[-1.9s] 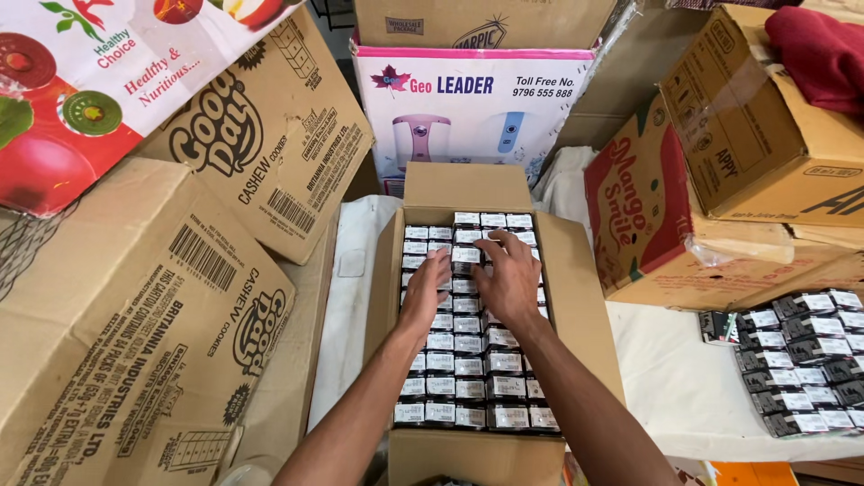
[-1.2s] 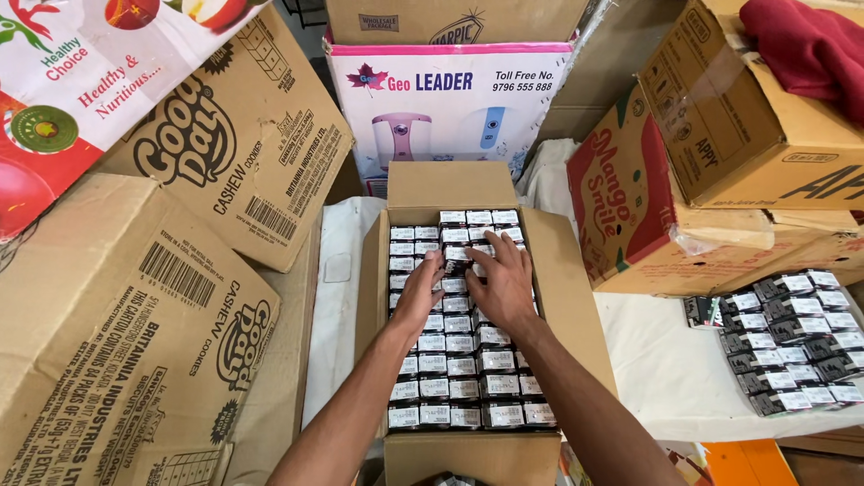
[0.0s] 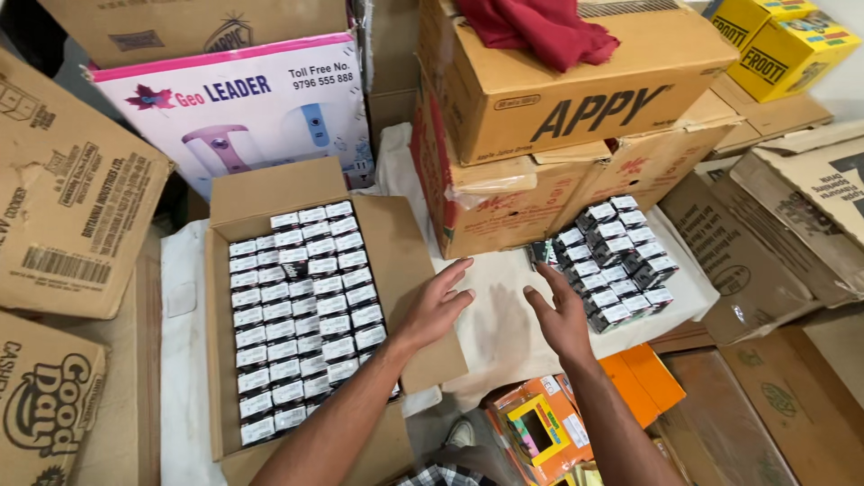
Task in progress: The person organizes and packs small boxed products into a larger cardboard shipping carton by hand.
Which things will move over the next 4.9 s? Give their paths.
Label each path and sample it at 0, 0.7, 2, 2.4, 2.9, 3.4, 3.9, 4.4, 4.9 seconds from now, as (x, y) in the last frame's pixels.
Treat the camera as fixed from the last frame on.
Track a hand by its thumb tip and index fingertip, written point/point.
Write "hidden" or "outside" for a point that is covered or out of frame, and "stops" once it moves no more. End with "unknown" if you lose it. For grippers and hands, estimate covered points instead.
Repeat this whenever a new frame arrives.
small black Appy juice carton: hidden (619, 274) (557, 276) (484, 273) (358, 267) (277, 276) (295, 275) stops
left hand: (471, 295)/(472, 261) (600, 283)/(592, 262) (554, 272)/(539, 260) (476, 276)/(467, 257) (294, 279)/(317, 267) (190, 299)/(226, 282) (221, 290)/(246, 280) (245, 286)/(286, 290) (278, 291)/(275, 256)
right hand: (526, 287)/(539, 261) (629, 275)/(647, 254) (563, 290)/(566, 266) (487, 291)/(489, 267) (354, 293)/(359, 256) (277, 297)/(283, 275) (285, 303)/(294, 278) (300, 301)/(301, 259) (354, 295)/(359, 255)

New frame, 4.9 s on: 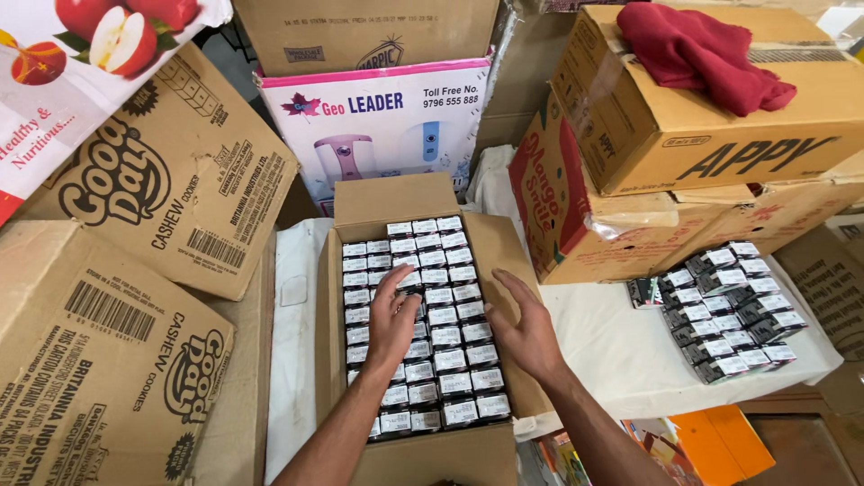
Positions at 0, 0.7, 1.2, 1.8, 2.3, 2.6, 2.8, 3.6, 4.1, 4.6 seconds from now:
small black Appy juice carton: hidden (739, 281) (739, 281) (739, 278) (720, 284) (682, 281) (656, 282) (482, 307) (408, 310) (407, 305)
left hand: (415, 296)/(413, 263) (612, 338)/(609, 285) (708, 323)/(690, 287) (753, 255)/(723, 265) (722, 289)/(703, 269) (683, 297)/(669, 260) (659, 298)/(643, 261) (476, 331)/(465, 293) (394, 329)/(374, 299) (377, 310)/(383, 303)
right hand: (488, 310)/(494, 271) (650, 331)/(667, 293) (751, 313)/(774, 290) (739, 303)/(757, 277) (745, 304)/(749, 274) (701, 298)/(714, 266) (675, 301)/(693, 265) (492, 328)/(496, 285) (421, 325)/(415, 297) (419, 321)/(413, 291)

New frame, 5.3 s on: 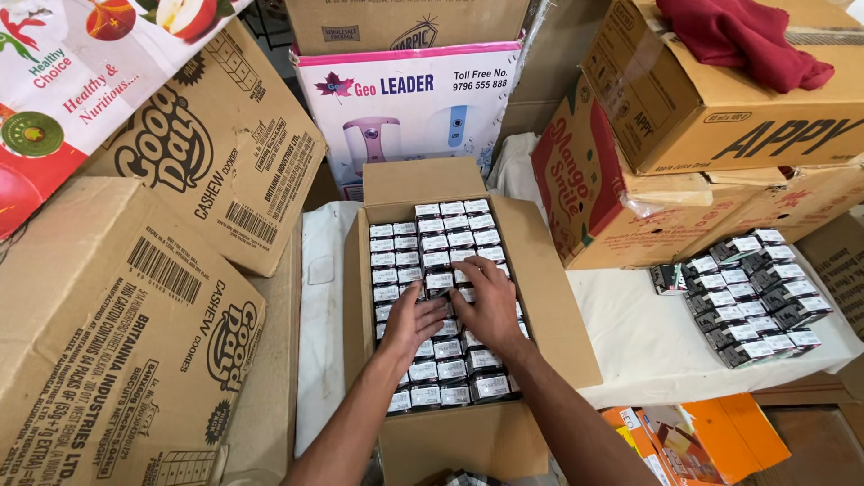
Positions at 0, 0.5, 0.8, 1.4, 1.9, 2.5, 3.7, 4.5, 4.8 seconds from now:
small black Appy juice carton: (805, 309) (805, 309) (805, 309) (805, 309) (805, 309) (790, 309) (566, 284) (443, 300) (441, 304)
left hand: (416, 282)/(420, 284) (481, 302)/(477, 244) (559, 299)/(563, 229) (716, 300)/(721, 247) (807, 328)/(790, 286) (818, 329)/(783, 289) (566, 287)/(563, 265) (424, 304)/(425, 296) (415, 307)/(425, 308)
right hand: (456, 293)/(452, 265) (565, 283)/(565, 249) (651, 287)/(661, 255) (781, 310)/(802, 279) (840, 331)/outside (827, 320)/(841, 302) (592, 301)/(601, 268) (452, 314)/(451, 285) (451, 317)/(449, 295)

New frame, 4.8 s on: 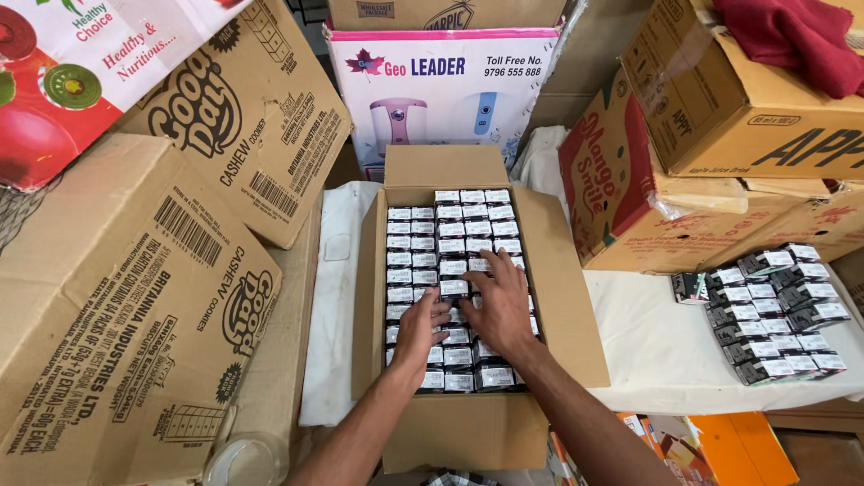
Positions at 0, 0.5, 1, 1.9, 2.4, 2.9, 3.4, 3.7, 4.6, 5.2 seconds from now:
small black Appy juice carton: (821, 315) (821, 315) (821, 315) (821, 315) (821, 315) (814, 321) (768, 322) (726, 300) (486, 312) (453, 308)
left hand: (429, 287)/(438, 291) (428, 283)/(437, 285) (501, 291)/(494, 248) (718, 350)/(723, 340) (856, 314)/(828, 308) (858, 291)/(863, 326) (795, 286)/(775, 292) (736, 297)/(733, 276) (482, 328)/(472, 304) (432, 316)/(438, 309)
right hand: (463, 302)/(463, 280) (480, 297)/(478, 277) (558, 306)/(555, 271) (784, 358)/(779, 340) outside (845, 326)/(853, 329) (801, 341)/(806, 311) (777, 306)/(780, 284) (506, 319)/(504, 293) (466, 321)/(461, 301)

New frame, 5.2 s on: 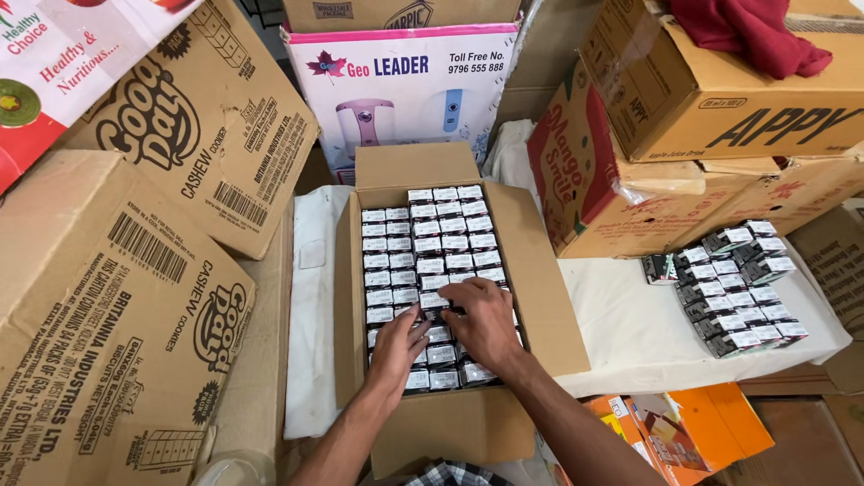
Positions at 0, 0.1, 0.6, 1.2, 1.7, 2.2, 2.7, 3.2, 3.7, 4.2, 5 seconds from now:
small black Appy juice carton: (772, 269) (772, 269) (772, 269) (772, 269) (772, 269) (772, 269) (768, 269) (735, 279) (665, 279) (552, 283) (444, 317)
left hand: (412, 311)/(418, 305) (413, 310)/(419, 302) (415, 308)/(421, 299) (534, 289)/(527, 261) (667, 290)/(659, 277) (774, 259)/(753, 278) (814, 236)/(782, 255) (726, 244)/(728, 267) (677, 288)/(670, 261) (548, 282)/(541, 260) (428, 325)/(430, 297)
right hand: (446, 314)/(440, 295) (447, 312)/(440, 295) (469, 305)/(462, 290) (588, 307)/(591, 274) (727, 319)/(733, 296) (823, 290)/(839, 270) (807, 291)/(803, 260) (765, 290)/(773, 266) (691, 292)/(703, 266) (579, 292)/(583, 257) (457, 330)/(454, 299)

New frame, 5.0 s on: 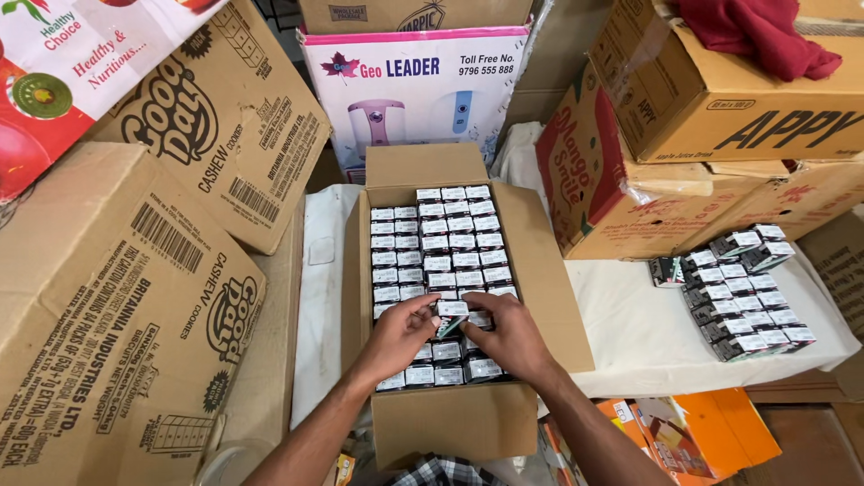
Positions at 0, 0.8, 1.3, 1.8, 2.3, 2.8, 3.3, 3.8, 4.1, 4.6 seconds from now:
small black Appy juice carton: (738, 244) (738, 244) (738, 244) (738, 244) (738, 244) (746, 244) (729, 253) (714, 266) (689, 278) (564, 306)
left hand: (435, 321)/(437, 294) (434, 330)/(432, 316) (461, 308)/(456, 309) (590, 289)/(583, 288) (733, 271)/(719, 260) (794, 215)/(755, 226) (753, 236)/(722, 241) (724, 267)/(718, 255) (712, 296)/(719, 260) (573, 310)/(575, 281)
right hand: (464, 326)/(462, 296) (464, 332)/(457, 318) (537, 301)/(534, 282) (665, 291)/(669, 273) (750, 264)/(763, 245) (761, 262)/(773, 239) (764, 270)/(764, 246) (745, 274)/(760, 255) (703, 291)/(710, 266) (580, 320)/(575, 295)

